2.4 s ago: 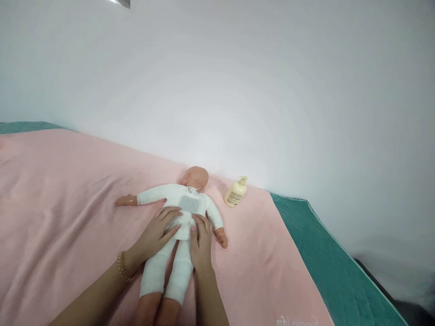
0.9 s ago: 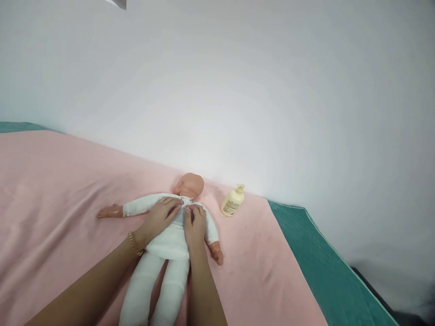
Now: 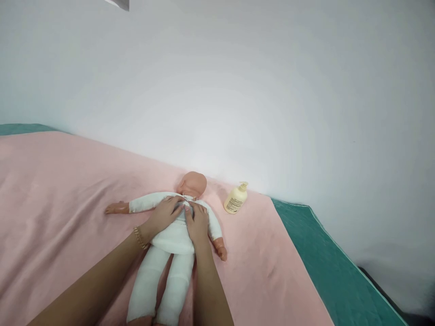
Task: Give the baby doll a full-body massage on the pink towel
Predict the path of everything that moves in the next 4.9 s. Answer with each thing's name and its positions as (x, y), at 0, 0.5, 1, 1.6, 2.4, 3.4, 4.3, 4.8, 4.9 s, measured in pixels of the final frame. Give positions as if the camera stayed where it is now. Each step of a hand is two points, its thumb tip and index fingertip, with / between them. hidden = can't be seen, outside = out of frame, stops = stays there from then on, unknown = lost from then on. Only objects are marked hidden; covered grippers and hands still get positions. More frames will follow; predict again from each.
left hand: (183, 204)/(185, 202) (176, 208)/(181, 207) (168, 233)/(171, 244) (167, 232)/(171, 239) (173, 231)/(177, 232) (176, 227)/(179, 227) (184, 199)/(184, 204) stops
right hand: (188, 206)/(187, 201) (199, 214)/(193, 208) (190, 237)/(178, 243) (191, 234)/(181, 236) (193, 230)/(183, 229) (192, 227)/(183, 228) (195, 205)/(189, 205) stops

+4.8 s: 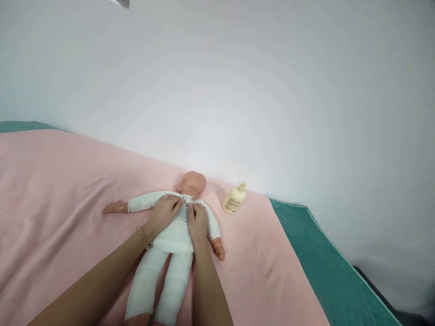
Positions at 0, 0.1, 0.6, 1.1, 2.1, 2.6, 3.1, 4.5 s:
left hand: (183, 200)/(183, 205) (183, 200)/(184, 204) (184, 202)/(184, 204) (174, 215)/(176, 223) (174, 225)/(175, 236) (173, 223)/(175, 232) (174, 223)/(176, 229) (183, 201)/(184, 205)
right hand: (192, 205)/(185, 208) (192, 205)/(186, 206) (189, 205)/(185, 203) (200, 223)/(187, 223) (193, 227)/(180, 233) (194, 227)/(182, 230) (193, 226)/(182, 230) (192, 205)/(187, 206)

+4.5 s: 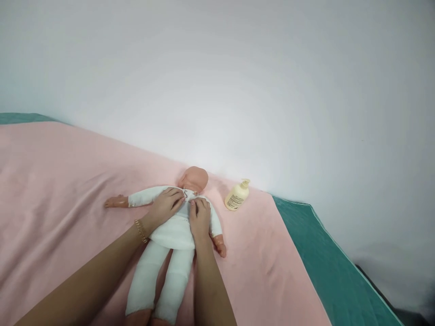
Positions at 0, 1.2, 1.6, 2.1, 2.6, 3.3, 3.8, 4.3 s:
left hand: (184, 197)/(185, 201) (184, 199)/(184, 199) (172, 206)/(175, 214) (174, 222)/(168, 238) (173, 219)/(172, 230) (177, 222)/(176, 226) (178, 221)/(180, 222) (183, 187)/(182, 197)
right hand: (193, 201)/(188, 202) (192, 201)/(187, 198) (200, 218)/(190, 215) (185, 230)/(174, 240) (188, 228)/(178, 230) (190, 226)/(181, 225) (188, 226)/(182, 222) (197, 195)/(189, 199)

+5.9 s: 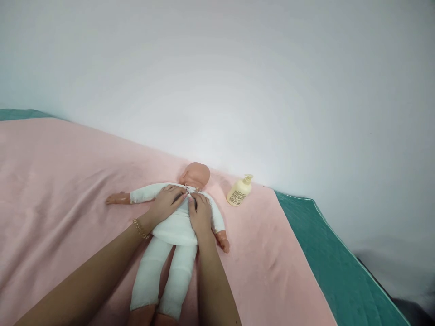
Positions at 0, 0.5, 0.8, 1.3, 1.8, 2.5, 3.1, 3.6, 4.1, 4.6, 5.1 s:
left hand: (186, 195)/(187, 196) (185, 196)/(186, 196) (175, 210)/(174, 221) (178, 218)/(176, 234) (176, 210)/(176, 226) (175, 208)/(178, 220) (178, 204)/(181, 214) (188, 186)/(185, 196) (188, 191)/(188, 194) stops
right hand: (191, 197)/(188, 193) (197, 197)/(192, 193) (201, 217)/(188, 220) (188, 229)/(179, 242) (192, 223)/(180, 231) (197, 218)/(185, 221) (198, 213)/(189, 216) (197, 190)/(190, 196) (195, 194)/(190, 194) stops

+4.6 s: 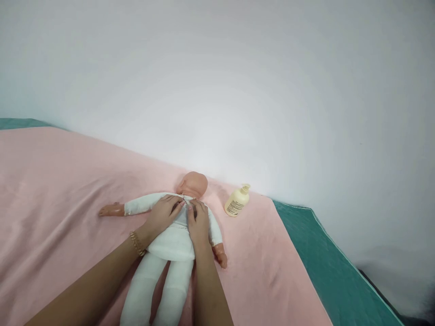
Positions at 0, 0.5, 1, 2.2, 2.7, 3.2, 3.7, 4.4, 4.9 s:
left hand: (184, 202)/(184, 204) (184, 204)/(184, 204) (169, 219)/(172, 225) (174, 235)/(170, 244) (172, 234)/(176, 238) (172, 234)/(176, 234) (178, 222)/(176, 229) (184, 200)/(182, 207) (183, 202)/(184, 204)
right hand: (191, 205)/(188, 201) (189, 206)/(185, 203) (201, 224)/(190, 224) (188, 236)/(176, 243) (192, 235)/(181, 236) (190, 236)/(184, 230) (192, 229)/(183, 228) (192, 204)/(185, 209) (190, 206)/(186, 206)

